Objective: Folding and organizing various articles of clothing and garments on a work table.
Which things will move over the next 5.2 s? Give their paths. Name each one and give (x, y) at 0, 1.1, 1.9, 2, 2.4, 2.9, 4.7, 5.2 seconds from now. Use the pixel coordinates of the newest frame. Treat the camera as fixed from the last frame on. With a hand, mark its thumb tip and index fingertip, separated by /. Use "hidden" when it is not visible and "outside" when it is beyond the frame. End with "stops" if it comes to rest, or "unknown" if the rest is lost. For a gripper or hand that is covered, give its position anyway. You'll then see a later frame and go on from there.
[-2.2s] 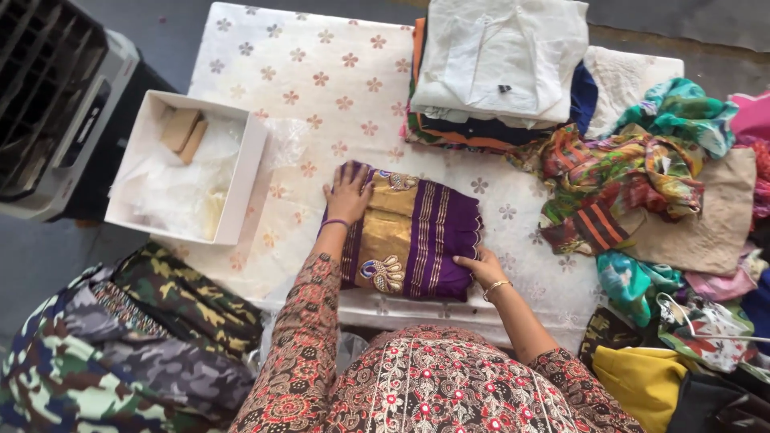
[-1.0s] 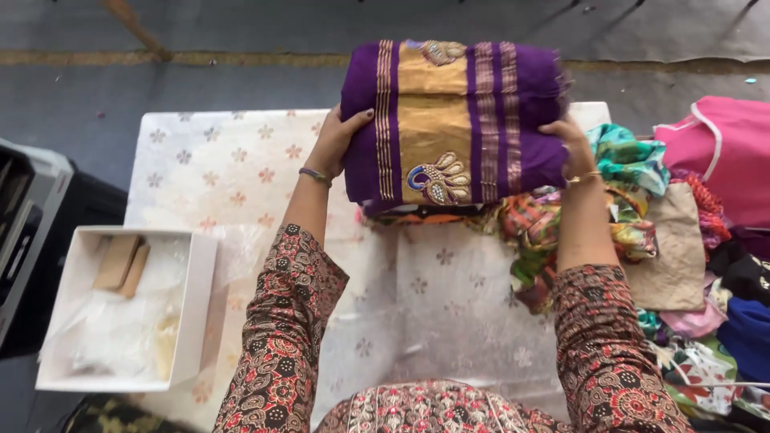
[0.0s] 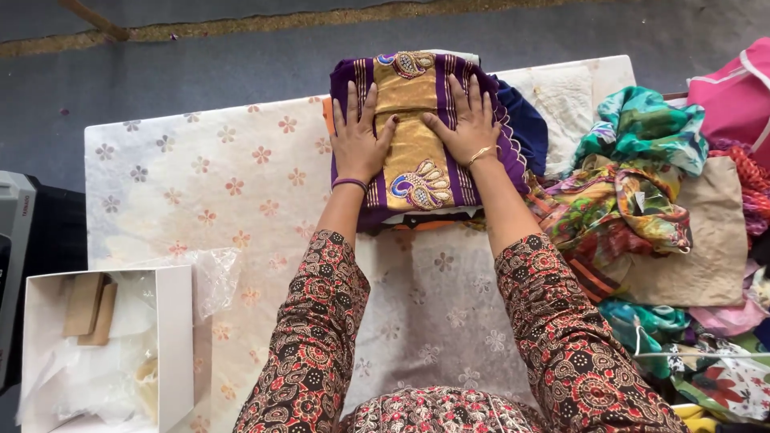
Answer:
beige garment with bright flowers: (700, 247) (691, 240) (610, 252) (511, 287) (410, 308) (403, 322) (407, 293) (350, 331)
multicolored printed scarf: (608, 219) (608, 219) (589, 233) (586, 236) (561, 255) stops
left hand: (394, 122)/(374, 87) (389, 384)/(383, 356) (391, 363)/(390, 344) (376, 343)/(388, 330) (370, 325)/(376, 320) (359, 303)/(344, 292) (357, 321)/(355, 302) (161, 391)/(171, 358)
right hand: (423, 122)/(454, 78) (676, 262)/(674, 264) (538, 272)/(531, 256) (455, 324)/(444, 315) (429, 352)/(419, 327) (450, 333)/(455, 311) (516, 290)/(526, 264) (494, 290)/(492, 274)

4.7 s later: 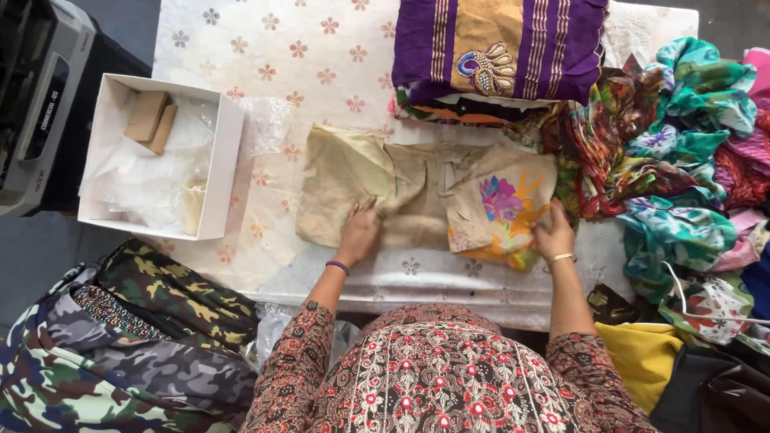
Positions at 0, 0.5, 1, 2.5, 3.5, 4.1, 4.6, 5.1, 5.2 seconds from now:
beige garment with bright flowers: (431, 198) (382, 200) (362, 203) (442, 208) (436, 208) (410, 215) (443, 214) stops
left hand: (373, 222)/(375, 204) (192, 221)/(202, 198) (160, 228)/(172, 201) (326, 247)/(331, 229) (399, 280)/(402, 275) (418, 241)/(417, 216) (387, 260)/(382, 241) (382, 228)/(370, 194) (381, 233)/(373, 199)
right hand: (534, 221)/(549, 198) (517, 207)/(521, 190) (402, 222)/(398, 163) (379, 196)/(378, 182) (349, 189)/(355, 148) (402, 196)/(423, 173) (429, 198)/(444, 157) (451, 214)/(466, 189) (469, 217)/(487, 194)

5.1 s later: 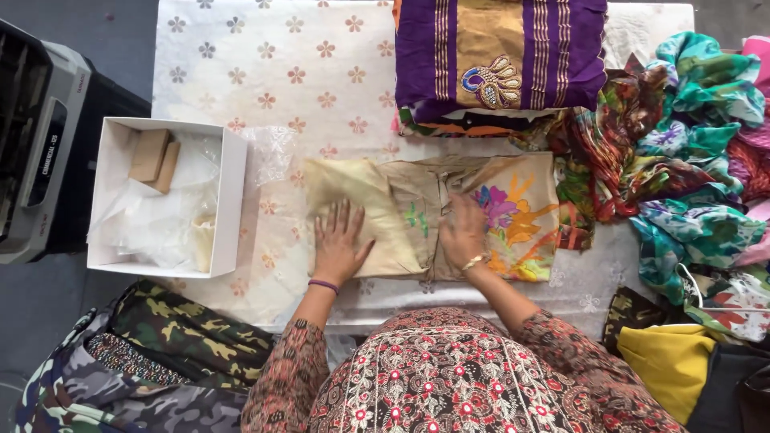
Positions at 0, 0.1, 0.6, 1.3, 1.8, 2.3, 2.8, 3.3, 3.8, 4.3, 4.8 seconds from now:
beige garment with bright flowers: (428, 219) (430, 218) (430, 223) (430, 220) (428, 225) (349, 233) (365, 232) (366, 237) (368, 237) (375, 239) (459, 233)
left hand: (371, 237)/(357, 205) (371, 242)/(361, 209) (413, 236)/(409, 197) (427, 240)/(433, 228) (432, 213)/(429, 181) (414, 236)/(412, 215) (414, 288)/(414, 282) (327, 246)/(315, 241) (312, 239)/(307, 237) (332, 246)/(329, 235) (388, 222)/(390, 197)
right hand: (438, 219)/(451, 193) (458, 220)/(474, 196) (441, 198)/(447, 171) (538, 213)/(565, 197) (542, 226)/(531, 189) (333, 245)/(321, 207) (404, 194)/(413, 167) (405, 178)/(414, 175) (411, 173)/(422, 170) (416, 204)/(415, 204) (501, 204)/(505, 177)

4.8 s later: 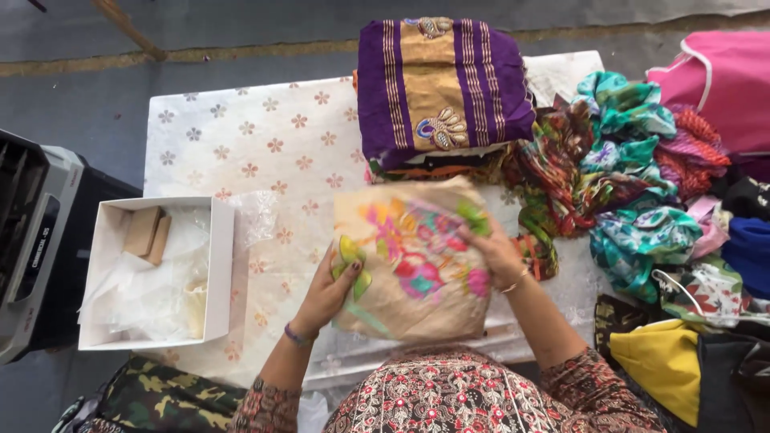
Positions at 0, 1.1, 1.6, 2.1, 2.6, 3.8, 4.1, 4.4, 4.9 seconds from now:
beige garment with bright flowers: (411, 259) (413, 29) (413, 53) (423, 55) (431, 101) stops
royal blue garment: (748, 259) (748, 259) (748, 259) (748, 259) (748, 259) outside (725, 213) (645, 208) (645, 208)
black garment with butterfly motifs: (746, 198) (746, 198) (746, 198) (746, 198) (746, 198) (769, 195) (742, 132) (609, 139) (609, 139)
left hand: (357, 263)/(356, 240) (380, 65)/(375, 22) (404, 79)/(372, 42) (389, 84)/(356, 48) (352, 309)/(361, 265) (356, 348)/(351, 302) (363, 332)/(353, 304) (380, 316)/(364, 287) (380, 308)/(364, 283)
right hand: (459, 230)/(460, 206) (441, 36)/(450, 1) (417, 72)/(443, 31) (432, 88)/(454, 49) (506, 302)/(498, 281) (735, 245)/outside (666, 193)/(710, 174) (705, 229)/(711, 224) (570, 225)/(578, 188)

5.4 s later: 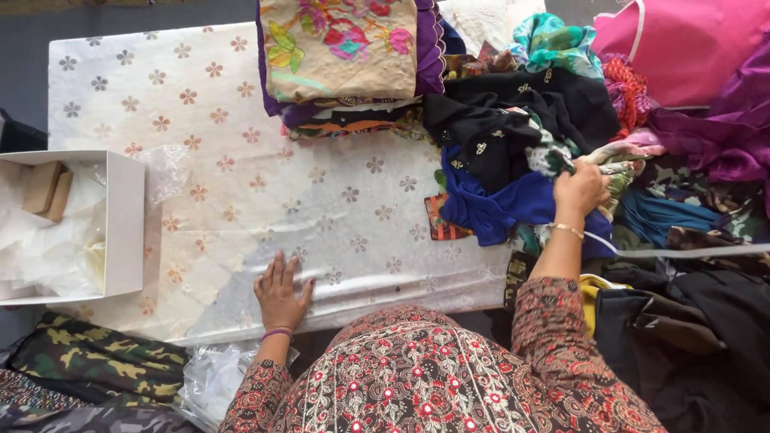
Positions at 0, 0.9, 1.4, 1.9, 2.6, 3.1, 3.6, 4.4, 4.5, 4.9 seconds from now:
white garment with green floral print: (571, 162) (418, 214) (400, 225) (376, 231) (484, 167) (386, 200) (346, 201) (364, 205) stops
light pink patterned cloth: (632, 147) (598, 160) stops
left hand: (311, 280)/(294, 255) (345, 273)/(334, 252) (306, 255)/(295, 231) (282, 231)/(279, 225) (280, 109)/(282, 92) (212, 179)/(213, 166) (167, 152)/(146, 114) (248, 255)/(245, 248) (213, 262)/(206, 251) (348, 306)/(337, 256)
right hand: (566, 172)/(573, 160) (412, 231)/(403, 216) (420, 219)/(419, 216) (416, 258)/(400, 226) (614, 186)/(605, 142) (393, 287)/(385, 272) (316, 305)/(307, 270) (384, 297)/(382, 291) (374, 311)/(371, 308) (407, 304)/(397, 262)

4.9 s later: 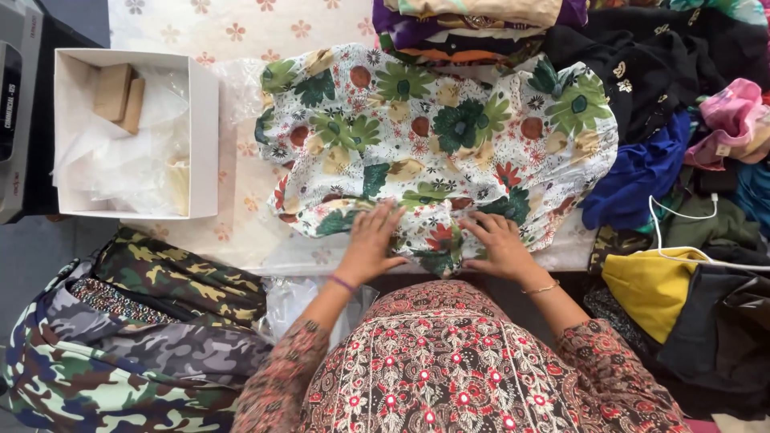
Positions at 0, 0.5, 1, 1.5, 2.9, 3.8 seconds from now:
white garment with green floral print: (436, 154) (420, 155) (425, 161) (412, 142) (424, 140) (424, 148)
left hand: (403, 259)/(399, 206) (330, 248)/(325, 223) (321, 260)/(324, 243) (261, 157)/(276, 154) (273, 202)/(276, 194) (354, 186)/(339, 170)
right hand: (464, 264)/(460, 220) (496, 242)/(491, 218) (584, 221)/(570, 219) (546, 135)/(551, 135) (538, 176)/(537, 177) (545, 234)/(572, 192)

